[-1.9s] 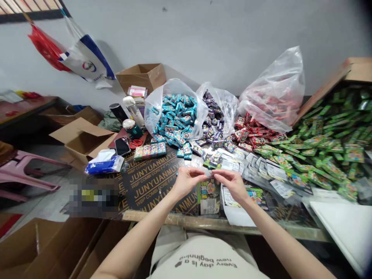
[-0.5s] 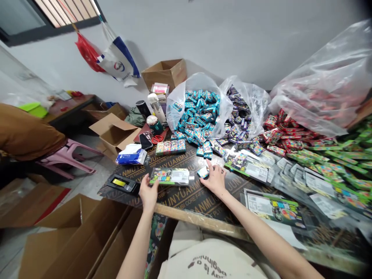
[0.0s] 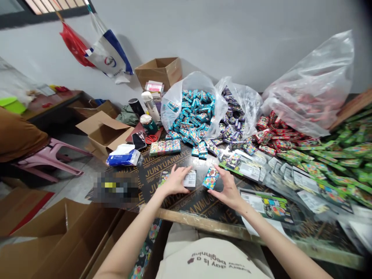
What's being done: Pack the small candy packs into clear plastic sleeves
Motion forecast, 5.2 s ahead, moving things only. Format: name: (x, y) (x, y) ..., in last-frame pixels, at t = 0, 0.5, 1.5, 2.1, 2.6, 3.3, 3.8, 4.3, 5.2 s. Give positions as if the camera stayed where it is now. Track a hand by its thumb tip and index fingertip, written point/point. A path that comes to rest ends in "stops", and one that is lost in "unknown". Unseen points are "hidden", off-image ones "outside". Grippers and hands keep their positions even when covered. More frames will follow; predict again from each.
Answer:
clear sleeve with printed card: (179, 179) (195, 183) (195, 184) (195, 184) (197, 184) (201, 186) (207, 194) (206, 188) (212, 188)
blue candy pack: (211, 177) (218, 186) hidden hidden hidden hidden hidden hidden hidden
purple candy pack: hidden hidden (227, 173) (222, 183) (230, 180) (222, 182) hidden hidden hidden
left hand: (188, 191)/(191, 166) (206, 199)/(207, 169) (222, 177)/(218, 161) (223, 181)/(218, 181) (214, 199)/(213, 175) (217, 200)/(211, 170) (226, 207)/(223, 183) (225, 204)/(224, 181) (232, 189)/(224, 168)
right hand: (212, 189)/(215, 167) (219, 197)/(218, 172) (228, 186)/(227, 161) (229, 187)/(225, 165) (230, 189)/(232, 168) (227, 192)/(235, 173) unknown

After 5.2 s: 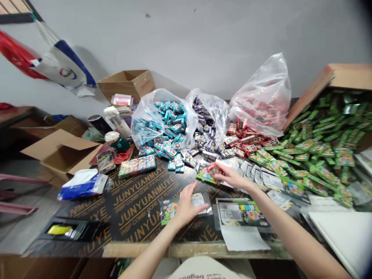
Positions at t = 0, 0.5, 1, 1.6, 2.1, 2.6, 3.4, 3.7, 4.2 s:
clear sleeve with printed card: (186, 208) (180, 216) (180, 216) (184, 209) (185, 205) (180, 205) (175, 213) stops
red candy pack: (213, 169) (203, 188) (203, 205) (216, 201) (207, 200) hidden hidden hidden hidden
green candy pack: hidden hidden hidden hidden hidden (286, 166) (204, 203) (210, 203) (196, 200)
left hand: (207, 205)/(198, 182) (207, 200)/(203, 198) (212, 209)/(210, 200) (202, 225)/(200, 192) (198, 213)/(194, 184) (195, 212)/(196, 188) (204, 197)/(203, 202) (199, 198)/(200, 199) (209, 210)/(208, 198)
right hand: (216, 174)/(211, 165) (203, 205)/(210, 181) (205, 217)/(201, 197) (216, 211)/(216, 189) (209, 213)/(218, 183) (277, 162)/(288, 158) (207, 220)/(211, 184) (211, 214)/(208, 191) (204, 216)/(190, 201)

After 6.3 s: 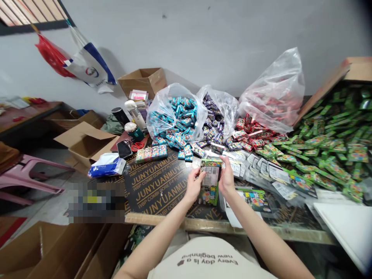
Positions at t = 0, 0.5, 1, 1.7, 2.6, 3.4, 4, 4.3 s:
clear sleeve with printed card: (210, 183) (210, 194) (210, 195) (211, 196) (213, 195) (212, 195) (211, 195) (203, 191)
left hand: (204, 172)/(206, 170) (204, 172)/(206, 170) (209, 173)/(208, 172) (212, 177)/(216, 177) (212, 175)/(215, 175) (211, 176)/(209, 178) (214, 177)/(213, 175) (199, 174)/(199, 170)

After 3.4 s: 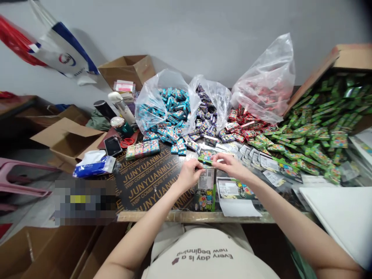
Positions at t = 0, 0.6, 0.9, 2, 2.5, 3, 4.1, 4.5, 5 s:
clear sleeve with printed card: (205, 188) (203, 190) (198, 184) (189, 186) (197, 194) (193, 191) (189, 193) (188, 193) (156, 148)
left hand: (204, 170)/(203, 171) (207, 170)/(206, 168) (192, 168)/(192, 164) (198, 179)/(200, 168) (203, 173)/(204, 169) (202, 175)/(203, 172) (198, 176)/(198, 175) (201, 175)/(197, 174) (162, 156)/(165, 146)
right hand: (215, 164)/(216, 166) (204, 165)/(206, 162) (231, 157)/(231, 158) (245, 175)/(245, 171) (209, 168)/(208, 161) (205, 169)/(206, 162) (196, 172)/(201, 173) (196, 170)/(201, 170) (236, 157)/(244, 145)

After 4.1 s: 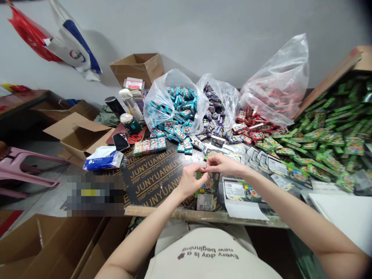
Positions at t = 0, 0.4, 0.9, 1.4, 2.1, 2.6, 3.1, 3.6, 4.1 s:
clear sleeve with printed card: (207, 191) (206, 191) (171, 146) (150, 143) stops
clear sleeve with printed card: hidden hidden hidden (269, 165) (219, 164) (213, 167) (209, 186) (207, 185) (205, 190)
left hand: (207, 175)/(206, 174) (209, 174)/(205, 173) (170, 153)/(174, 144) (158, 150)/(159, 144) (225, 165)/(215, 148) (190, 168)/(207, 162) (209, 175)/(225, 178) (218, 186)/(221, 174) (209, 172)/(213, 174)
right hand: (205, 171)/(209, 172) (205, 169)/(210, 169) (244, 159)/(252, 147) (271, 172)/(274, 167) (222, 172)/(215, 170) (232, 169)/(232, 168) (226, 160)/(227, 150) (217, 186)/(214, 176) (214, 170)/(208, 168)

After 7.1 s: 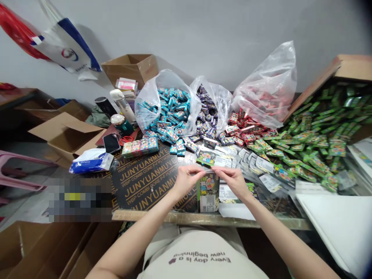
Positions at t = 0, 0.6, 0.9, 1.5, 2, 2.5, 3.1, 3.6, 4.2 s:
clear sleeve with printed card: (208, 191) (210, 193) (205, 188) (190, 177) (178, 183) (168, 188) (162, 188) (165, 186) (168, 181)
blue candy pack: hidden hidden hidden (182, 149) (182, 149) (178, 145) (176, 171) (189, 178) hidden
left hand: (207, 174)/(206, 173) (208, 179)/(209, 180) (199, 172)/(199, 170) (177, 166)/(177, 162) (194, 189)/(189, 171) (183, 199)/(179, 175) (185, 171)/(186, 175) (179, 197)/(178, 170) (179, 192)/(177, 166)
right hand: (218, 173)/(213, 170) (219, 179)/(214, 177) (239, 170)/(236, 170) (236, 186)/(232, 186) (221, 177)/(218, 174) (176, 152)/(176, 141) (185, 184)/(181, 160) (196, 187)/(190, 170) (194, 170)/(192, 158)

